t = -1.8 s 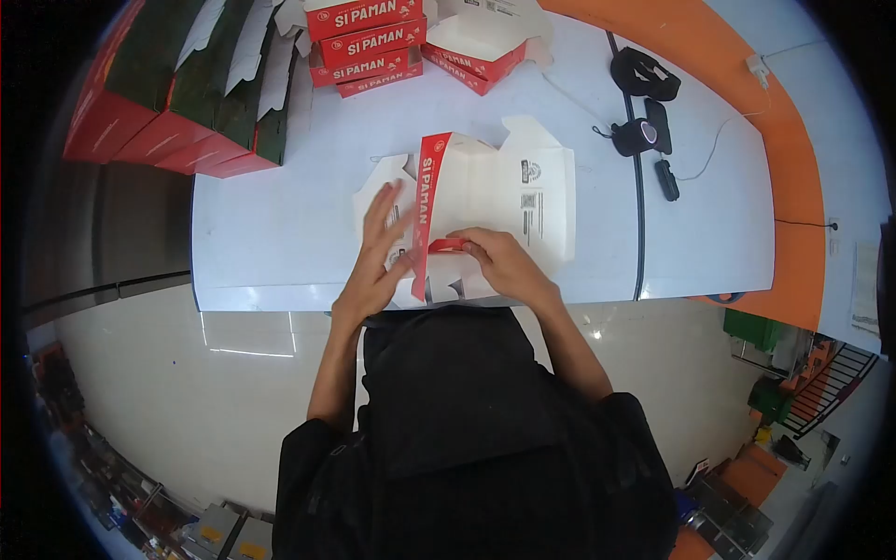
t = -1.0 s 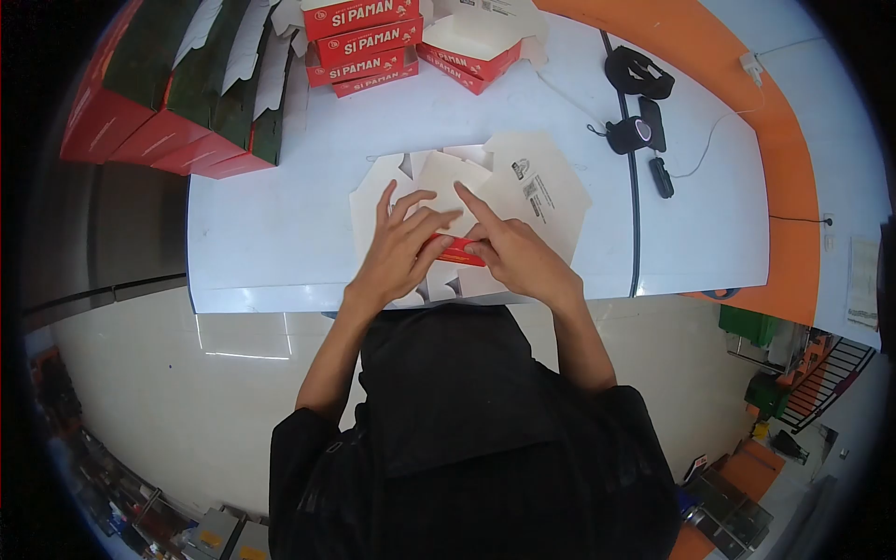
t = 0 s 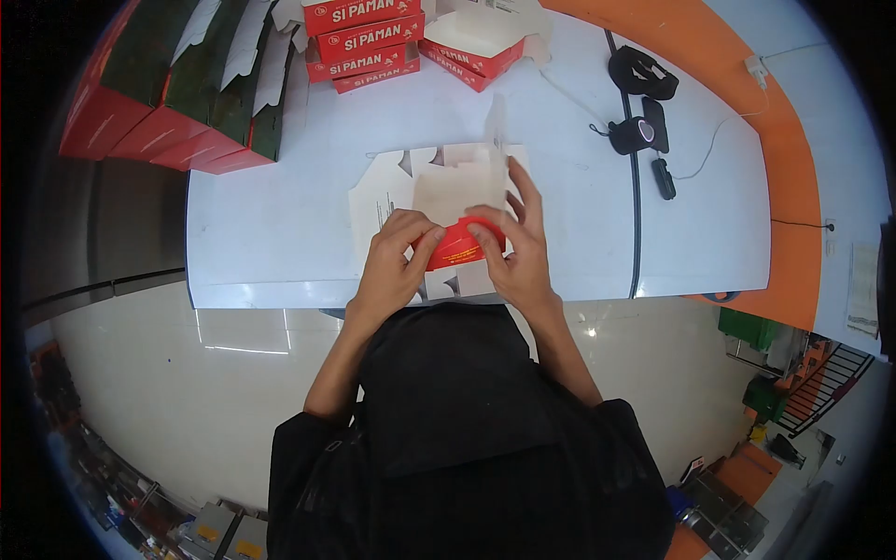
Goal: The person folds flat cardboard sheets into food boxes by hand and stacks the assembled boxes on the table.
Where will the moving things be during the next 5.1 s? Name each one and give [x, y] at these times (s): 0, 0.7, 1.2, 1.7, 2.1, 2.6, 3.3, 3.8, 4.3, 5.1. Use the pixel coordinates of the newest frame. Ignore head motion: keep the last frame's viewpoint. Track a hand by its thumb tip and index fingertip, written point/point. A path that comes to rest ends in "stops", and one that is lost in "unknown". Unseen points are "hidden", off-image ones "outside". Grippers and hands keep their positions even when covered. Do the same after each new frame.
red and white food box: [459, 210] [520, 33] [475, 26] stops
red and white food box: [392, 189] [392, 189] [441, 214] [455, 213] [468, 213] [457, 207] [437, 204] [409, 177] [455, 224] [529, 208]
left hand: [438, 231]/[439, 232] [461, 280]/[457, 221] [470, 297]/[479, 266] [472, 279]/[475, 270] [461, 238]/[465, 237] [459, 231]/[461, 230] [438, 295]/[446, 288] [373, 236]/[356, 198] [443, 218]/[432, 198] [476, 323]/[398, 192]
right hand: [473, 229]/[469, 211] [536, 86]/[553, 36] [515, 211]/[529, 164] [536, 275]/[543, 249] [543, 271]/[567, 227] [513, 228]/[517, 200] [506, 237]/[500, 226] [502, 249]/[497, 243] [487, 248]/[484, 233] [611, 226]/[582, 195]

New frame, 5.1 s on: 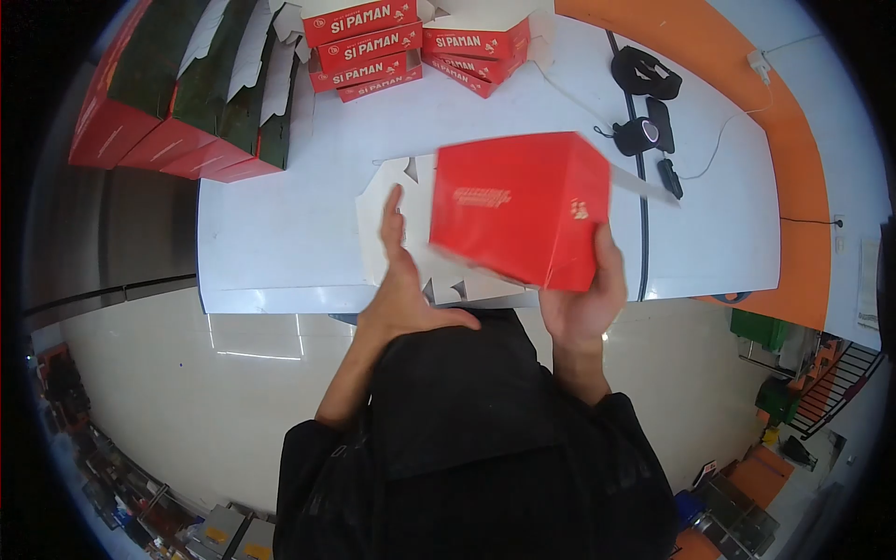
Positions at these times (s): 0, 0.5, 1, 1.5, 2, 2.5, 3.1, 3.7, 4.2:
red and white food box: [518, 210] [481, 183] [455, 200] [458, 202] [418, 201] [430, 205] [414, 167] outside outside
red and white food box: [399, 210] [399, 210] [399, 210] [399, 210] [399, 210] [399, 210] [399, 210] [399, 210] [447, 212]
left hand: [479, 326]/[397, 199] [432, 240]/[428, 220] [425, 261]/[426, 213] [446, 243]/[450, 229] [387, 217]/[388, 221] [413, 237]/[406, 244] [427, 239]/[427, 221] [424, 302]/[418, 251] [464, 308]/[476, 249]
right hand: [607, 226]/[578, 196] [438, 282]/[424, 208] [464, 250]/[451, 244] [470, 248]/[457, 219] [488, 222]/[487, 197] [447, 205]/[445, 188] [408, 282]/[433, 187] outside [501, 266]/[500, 212]

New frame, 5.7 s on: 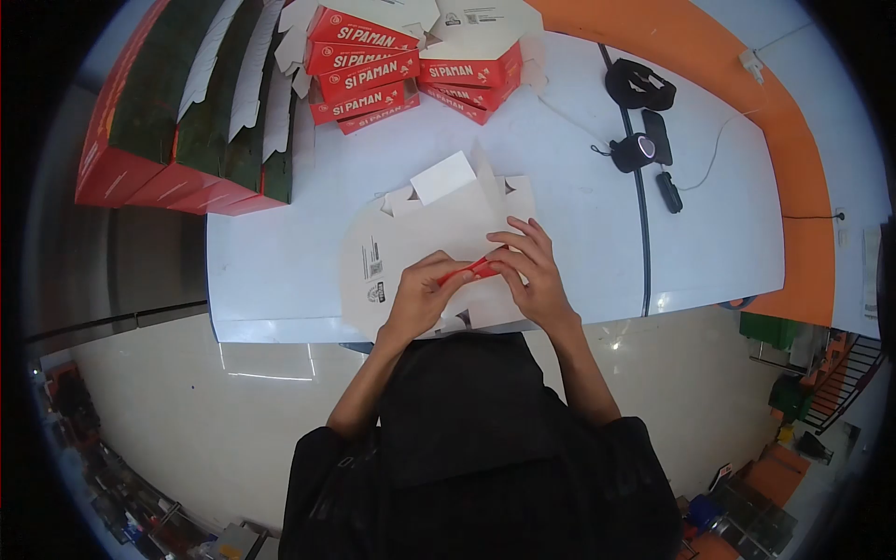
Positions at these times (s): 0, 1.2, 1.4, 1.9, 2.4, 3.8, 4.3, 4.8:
red and white food box: [434, 245] [429, 216] [415, 206] [458, 235] [499, 244] [465, 248] [424, 245] [439, 240]
left hand: [471, 273]/[474, 262] [397, 258]/[399, 225] [371, 322]/[369, 314] [440, 235]/[439, 211] [468, 344]/[456, 290] [455, 270]/[446, 263] [401, 259]/[398, 255] [416, 268]/[412, 267]
right hand: [499, 262]/[496, 250] [503, 259]/[503, 252] [493, 252]/[496, 242] [482, 262]/[481, 251] [463, 301]/[462, 271] [466, 283]/[458, 265] [518, 270]/[527, 247] [455, 236]/[453, 219]

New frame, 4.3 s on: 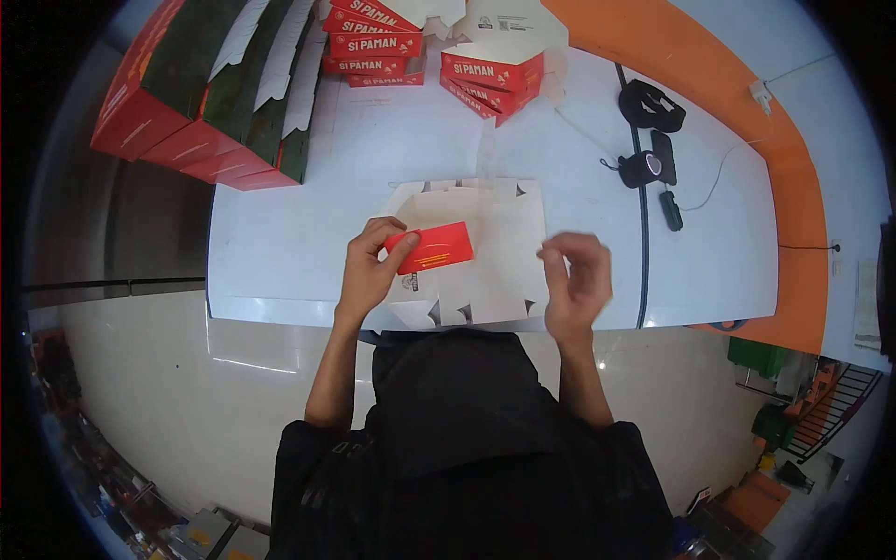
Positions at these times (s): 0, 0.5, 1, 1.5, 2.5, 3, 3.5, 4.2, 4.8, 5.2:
red and white food box: [441, 231] [458, 226] [438, 172] outside [424, 22] stops
red and white food box: [490, 273] [490, 273] [490, 273] [490, 273] [459, 237] [469, 245] [477, 251] [496, 253] [483, 246] [461, 216]
left hand: [415, 243]/[412, 239] [430, 253]/[426, 252] [456, 239]/[453, 226] [399, 245]/[391, 209] [462, 320]/[471, 283] [491, 323]/[499, 297] [495, 302]/[493, 298] [489, 284]/[492, 280] [489, 279]/[498, 269] [454, 327]/[463, 317]
right hand: [532, 261]/[544, 239] [472, 225]/[472, 208] [436, 286]/[468, 196] [532, 13]/outside [521, 312]/[544, 251] [548, 309]/[549, 297] [541, 339]/[554, 276] [559, 291]/[568, 271] [513, 279]/[502, 264] [532, 261]/[533, 251]

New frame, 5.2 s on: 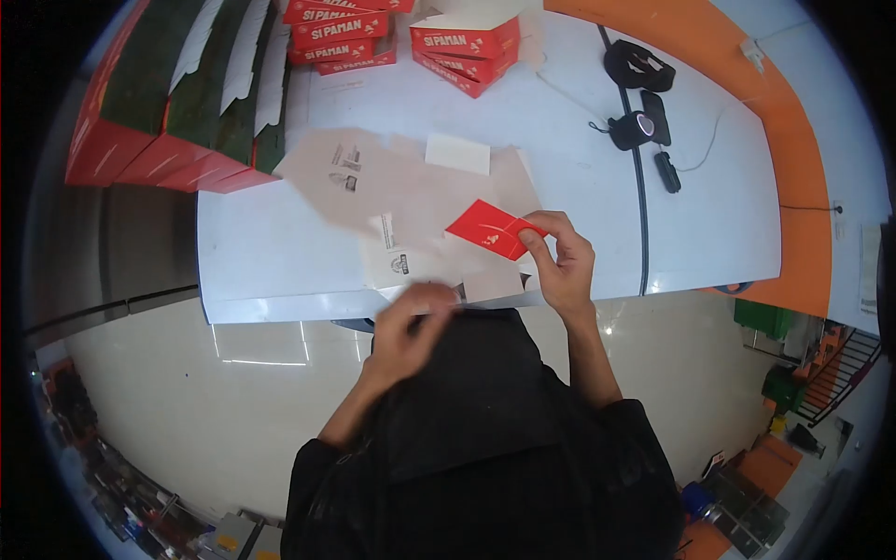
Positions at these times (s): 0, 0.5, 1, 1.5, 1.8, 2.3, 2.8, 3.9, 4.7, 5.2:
red and white food box: [427, 196] [442, 210] [460, 221] [510, 240] [528, 212] [471, 212] [462, 220] [441, 225] [459, 178] [550, 106]
left hand: [442, 312]/[450, 300] [407, 218]/[403, 184] [447, 241]/[451, 217] [490, 326]/[464, 247] [453, 259]/[441, 213] [409, 247]/[395, 204] [443, 245]/[434, 232] [411, 242]/[414, 245] [483, 250]/[487, 218] [355, 6]/outside
right hand: [520, 235]/[520, 224] [485, 253]/[481, 240] [489, 255]/[486, 239] [502, 275]/[501, 232] [466, 277]/[475, 176] [468, 260]/[452, 248] [470, 262]/[462, 253] [455, 233]/[458, 210] [458, 263]/[497, 181] [538, 197]/[609, 156]

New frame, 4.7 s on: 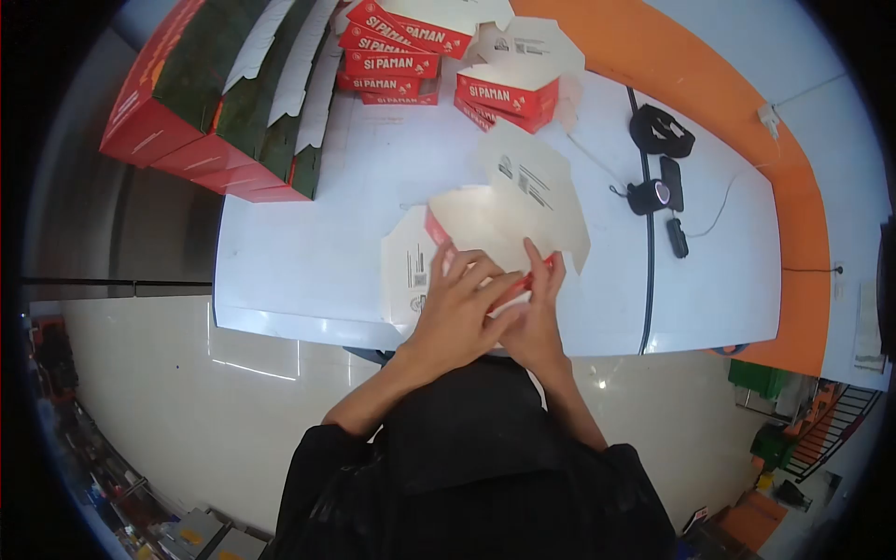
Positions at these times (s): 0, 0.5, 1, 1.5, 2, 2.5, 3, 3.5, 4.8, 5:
red and white food box: [431, 21] [431, 13] outside [415, 14] [409, 16] [409, 16] [409, 16] [409, 16] hidden hidden
red and white food box: [497, 238] [585, 181] [557, 169] [589, 108] outside hidden hidden hidden hidden hidden
red and white food box: [413, 273] [413, 273] [413, 273] [413, 273] [413, 273] [469, 263] [482, 269] [492, 278] [473, 278] [462, 275]
left hand: [510, 307]/[518, 279] [412, 44]/[404, 7] [390, 17]/[388, 7] [395, 33]/[382, 12] [367, 120]/[356, 97] [474, 346]/[485, 298] [493, 350]/[504, 325] [505, 319]/[504, 314] [468, 296]/[474, 296] [481, 308]/[485, 300]
right hand: [481, 313]/[529, 243] [563, 262]/[630, 228] [540, 244]/[603, 206] [580, 204]/[651, 173] [481, 1]/outside [528, 302]/[545, 252] [544, 345]/[552, 321] [551, 363]/[583, 294] [507, 301]/[504, 284] [509, 314]/[495, 295]

